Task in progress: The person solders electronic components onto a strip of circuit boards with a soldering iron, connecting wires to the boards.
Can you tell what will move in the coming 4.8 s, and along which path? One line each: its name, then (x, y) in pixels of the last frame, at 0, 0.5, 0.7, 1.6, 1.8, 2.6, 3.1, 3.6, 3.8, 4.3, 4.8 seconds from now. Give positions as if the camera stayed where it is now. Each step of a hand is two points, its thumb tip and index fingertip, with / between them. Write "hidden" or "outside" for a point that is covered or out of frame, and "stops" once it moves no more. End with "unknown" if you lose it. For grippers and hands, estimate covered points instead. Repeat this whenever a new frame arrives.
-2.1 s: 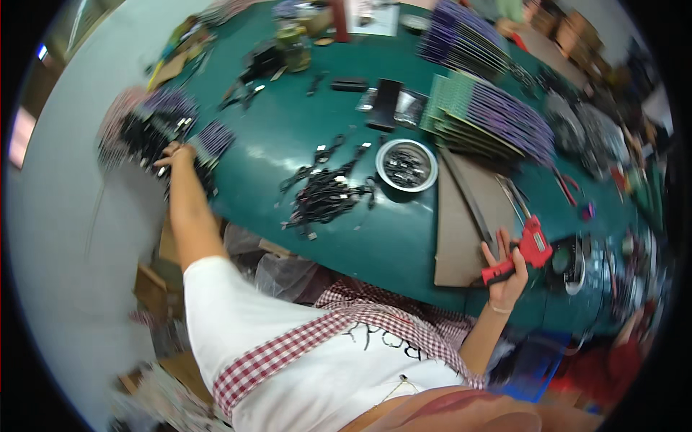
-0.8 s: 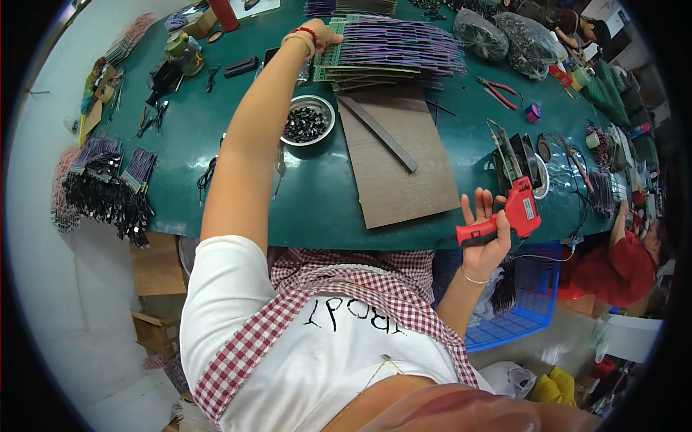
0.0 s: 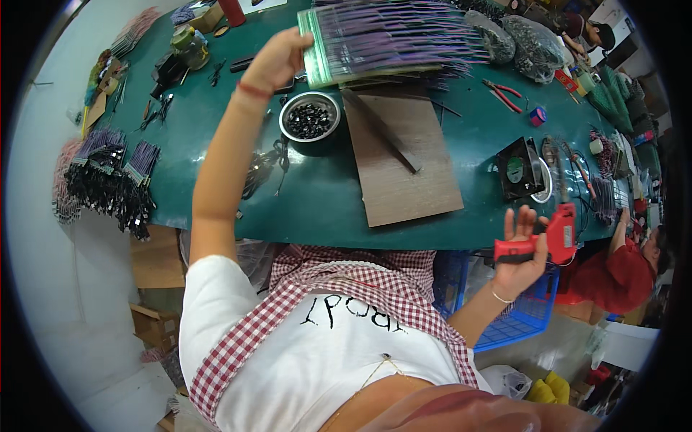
red soldering gun: (560, 232) (507, 147) (462, 141) (464, 106) (465, 102) (449, 136) (621, 209) (519, 213) (515, 213) (514, 216) (541, 218)
green circuit board strip with purple wires: (384, 41) (407, 233) (386, 232) (404, 174) (396, 178) (397, 185) (402, 184) (403, 183) (403, 181) (406, 180) (411, 187)
long gray metal bar: (382, 133) (382, 133) (379, 127) (380, 115) (383, 115) (386, 137) stops
left hand: (312, 38)/(326, 34) (358, 227)/(369, 207) (340, 230)/(349, 210) (360, 169)/(368, 159) (356, 171)/(362, 160) (356, 180)/(358, 171) (350, 179)/(354, 176) (352, 179)/(358, 175) (352, 176)/(358, 172) (353, 173)/(354, 171) (324, 123)/(321, 113)
right hand: (543, 237)/(544, 217) (506, 159)/(490, 146) (457, 146)/(445, 141) (449, 113)/(440, 114) (452, 108)/(443, 109) (438, 146)/(430, 141) (615, 219)/(606, 195) (500, 221)/(502, 205) (495, 220)/(496, 202) (494, 225)/(496, 207) (529, 226)/(521, 209)

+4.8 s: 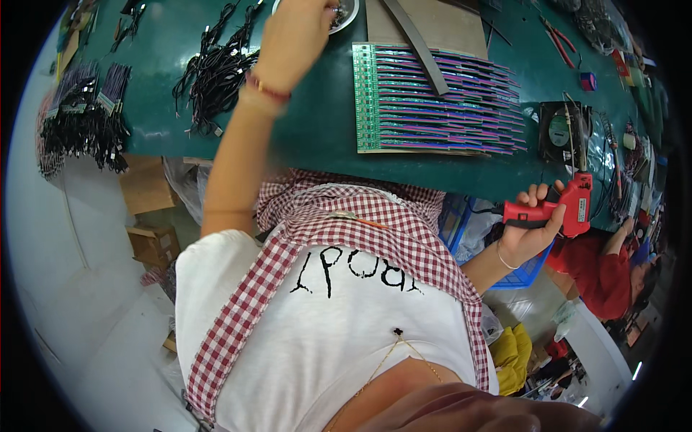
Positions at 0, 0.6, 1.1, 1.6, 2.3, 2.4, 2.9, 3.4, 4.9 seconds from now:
red soldering gun: (575, 204) (593, 199) (608, 247) (615, 299) (506, 127) (498, 130) (476, 108) (472, 112) (472, 142)
left hand: (338, 17)/(335, 4) outside (345, 51)/(347, 50) (344, 75)/(347, 75) (365, 56)/(364, 64) (367, 58)/(363, 68) (391, 124)/(389, 126) (387, 125)/(387, 124) (364, 62)/(359, 66)
right hand: (562, 208)/(559, 183) (583, 201)/(575, 176) unknown

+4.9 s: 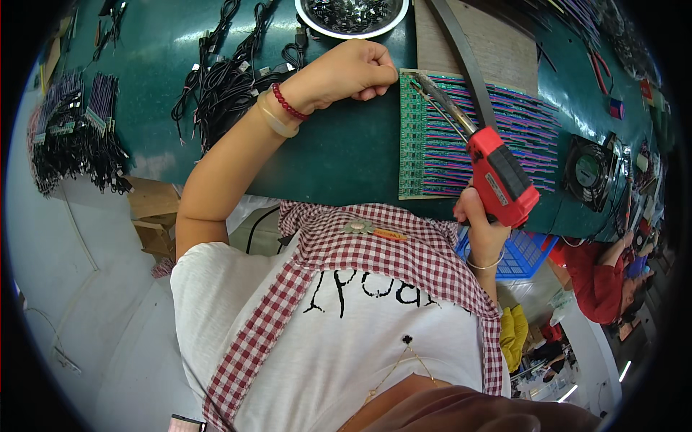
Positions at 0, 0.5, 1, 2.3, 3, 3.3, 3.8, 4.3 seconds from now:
red soldering gun: (498, 176) (499, 178) (502, 175) (518, 179) (577, 224) (599, 294) (589, 256) (595, 291)
left hand: (394, 77)/(388, 82) (393, 78)/(388, 80) (395, 79)/(388, 81) (396, 78)/(389, 82) (393, 76)/(383, 83) (381, 67)/(367, 75) (334, 1)/outside (365, 10)/(373, 8)
right hand: (467, 191)/(474, 176) (467, 192)/(473, 178) (469, 189)/(475, 172) (484, 191)/(489, 168) (551, 224)/(553, 192) (588, 284)/(594, 259) (580, 240)/(581, 238) (586, 272)/(595, 262)

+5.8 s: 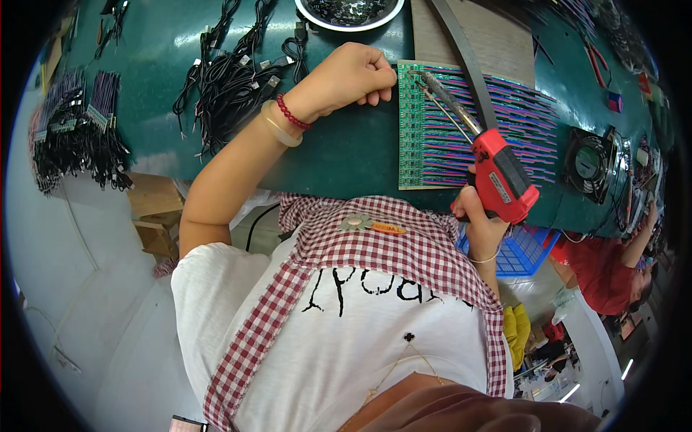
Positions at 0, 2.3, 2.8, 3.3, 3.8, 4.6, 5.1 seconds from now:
red soldering gun: (501, 175) (498, 179) (517, 185) (535, 194) (543, 184) (506, 161) (508, 174)
small black electronic component: hidden hidden hidden hidden hidden (442, 177) (395, 85)
left hand: (397, 78)/(388, 87) (397, 78)/(385, 82) (395, 77)/(384, 85) outside outside (431, 176)/(429, 171) (393, 87)/(385, 94)
right hand: (465, 189)/(474, 167) (460, 194)/(469, 172) (479, 194)/(486, 172) (496, 197)/(504, 175) (505, 190)/(510, 166) (447, 179)/(469, 145) (477, 186)/(481, 163)

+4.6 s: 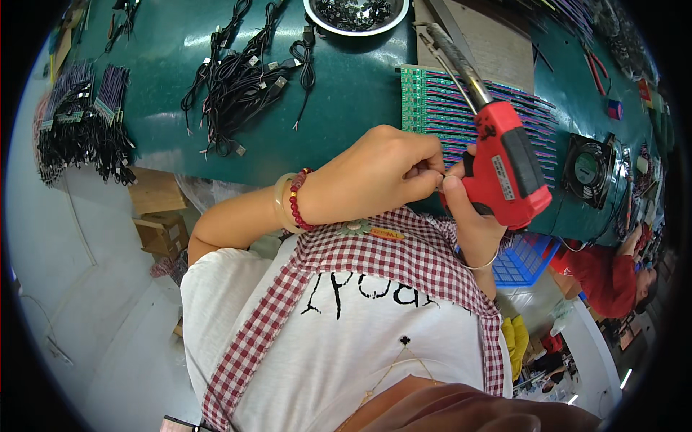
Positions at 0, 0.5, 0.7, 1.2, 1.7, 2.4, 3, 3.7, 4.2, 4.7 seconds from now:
red soldering gun: (506, 164) (508, 178) (499, 189) (492, 190) (501, 195) (502, 195) (527, 196) (539, 189) (537, 175) (523, 170)
small black electronic component: (443, 178) (399, 90) (401, 89) (401, 90) (401, 89) (400, 89) hidden hidden hidden hidden
left hand: (432, 177)/(430, 172) (397, 91)/(389, 99) (399, 92)/(389, 97) (400, 92)/(391, 96) (400, 92)/(389, 96) (399, 92)/(389, 95) (373, 2)/outside (364, 3)/(355, 2) (446, 150)/(439, 131) (444, 194)/(444, 179)
right hand: (448, 181)/(470, 148) (477, 189)/(481, 168) (470, 200)/(472, 179) (464, 200)/(467, 188) (467, 205)/(471, 184) (469, 204)/(475, 186) (498, 204)/(496, 183) (514, 198)/(504, 173) (495, 183)/(504, 157) (457, 186)/(482, 153)

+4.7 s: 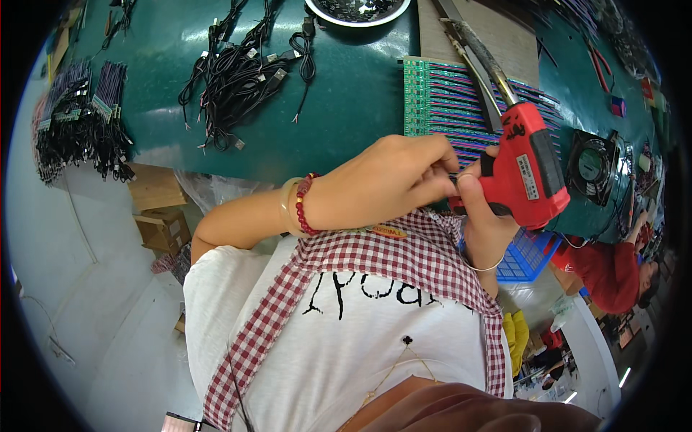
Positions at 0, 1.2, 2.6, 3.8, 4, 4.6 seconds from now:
red soldering gun: (529, 165) (512, 193) (496, 199) (536, 181) (525, 176) (515, 165)
small black electronic component: (453, 179) (402, 90) hidden hidden hidden hidden
small black electronic component: hidden hidden hidden (439, 130) (446, 171) (451, 165)
left hand: (448, 189)/(448, 174) (401, 90)/(391, 98) unknown
right hand: (461, 181)/(486, 147) (477, 201)/(482, 180) (462, 207)/(472, 185) (483, 190)/(501, 159) (456, 186)/(489, 149) (451, 175)/(479, 142)

